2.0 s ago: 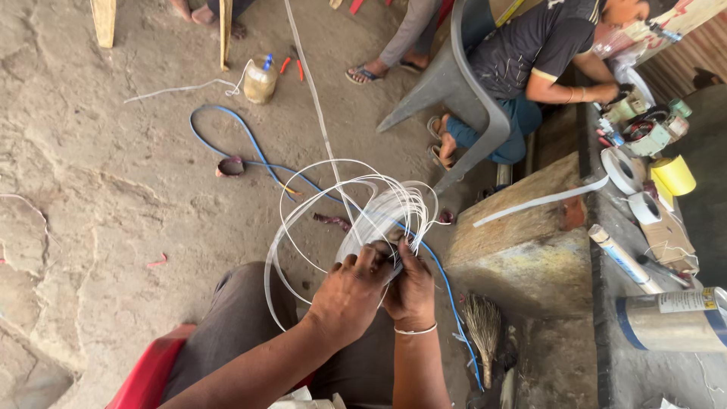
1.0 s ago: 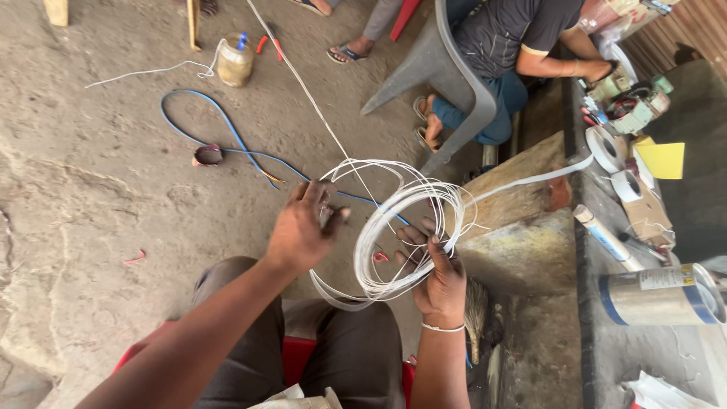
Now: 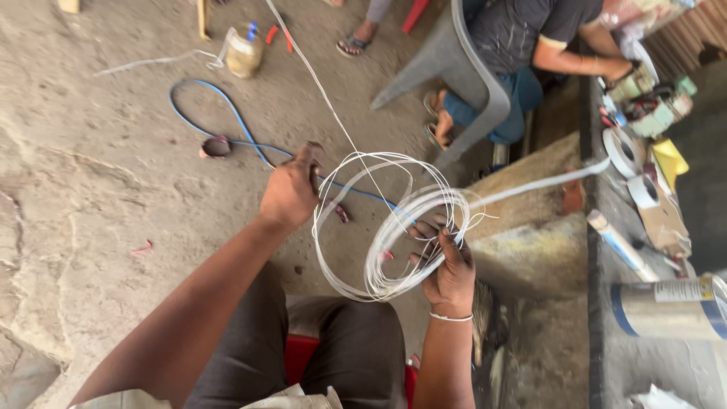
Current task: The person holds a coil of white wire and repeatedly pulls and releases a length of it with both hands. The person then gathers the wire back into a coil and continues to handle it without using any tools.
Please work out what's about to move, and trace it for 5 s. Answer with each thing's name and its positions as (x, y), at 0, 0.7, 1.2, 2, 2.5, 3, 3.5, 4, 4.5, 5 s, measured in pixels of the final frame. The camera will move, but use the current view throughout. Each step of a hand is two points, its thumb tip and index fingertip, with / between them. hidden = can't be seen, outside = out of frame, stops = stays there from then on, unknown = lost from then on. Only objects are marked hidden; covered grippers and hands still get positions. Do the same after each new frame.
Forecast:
coil of white wire: (415, 239) (418, 242) (414, 254) (425, 262) (429, 265) (435, 264) (425, 246) (496, 274) (568, 403) outside
left hand: (311, 177)/(317, 152) (338, 193)/(333, 161) (311, 187)/(315, 195) (457, 122)/(463, 125) (544, 143)/(592, 125) (346, 138)/(381, 103) (414, 201)/(421, 205) (198, 162)/(204, 159) (175, 204)/(182, 198) (274, 183)/(278, 166)
right hand: (446, 231)/(437, 217) (449, 232)/(440, 217) (444, 228)/(434, 216) (467, 243)/(450, 242) (472, 263)/(464, 253) (490, 252)/(482, 245) (463, 225)/(445, 217) (571, 308)/(548, 296) (645, 404)/(615, 399) outside

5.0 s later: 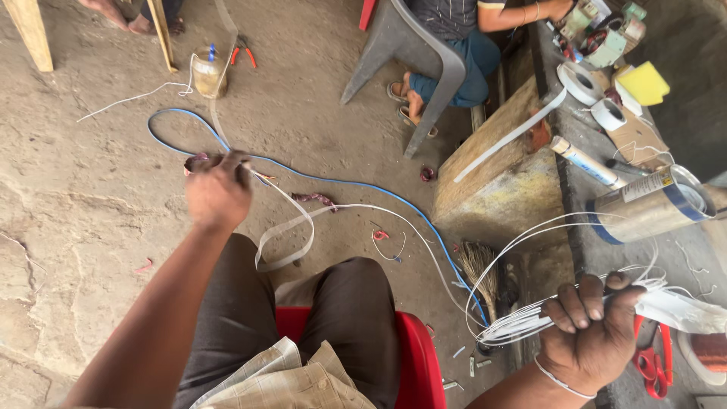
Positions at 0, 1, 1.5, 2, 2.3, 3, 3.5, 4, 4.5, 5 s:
coil of white wire: (557, 311) (500, 274) (474, 267) (488, 270) (469, 273) (498, 279) (483, 265) (486, 266) (464, 267) (469, 264)
left hand: (246, 171)/(247, 156) (270, 117)/(269, 107) (334, 137)/(333, 115) (319, 153)/(315, 135) (315, 138)/(312, 122) (329, 155)/(337, 144) (324, 158)/(331, 147) (323, 174)/(331, 165) (318, 156)/(318, 139) (316, 155)/(315, 143)
right hand: (640, 300)/(613, 303) (563, 263)/(539, 259) (511, 242)/(487, 234) (523, 241)/(499, 234) (513, 238)/(487, 232) (541, 245)/(522, 241) (538, 242)/(519, 239) (531, 240)/(512, 236) (505, 236)/(480, 228) (522, 243)/(494, 231)

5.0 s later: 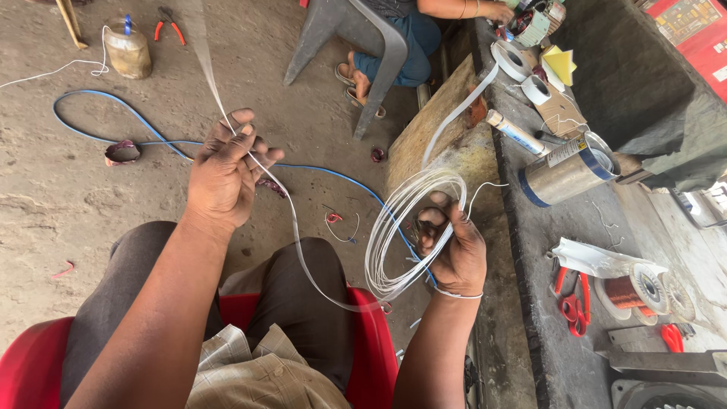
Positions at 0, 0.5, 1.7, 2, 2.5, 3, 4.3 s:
coil of white wire: (415, 233) (406, 235) (433, 234) (459, 234) (452, 230) (443, 217) (409, 233)
left hand: (251, 130)/(250, 118) (248, 125)/(252, 111) (273, 141)/(277, 129) (276, 140)/(281, 127) (293, 119)/(298, 99) (217, 134)/(217, 124) (247, 96)/(242, 76)
right hand: (463, 210)/(437, 200) (451, 209)/(423, 201) (477, 214)/(454, 207) (506, 215)/(482, 205) (476, 207)/(449, 198) (525, 214)/(509, 213) (441, 207)/(417, 202)

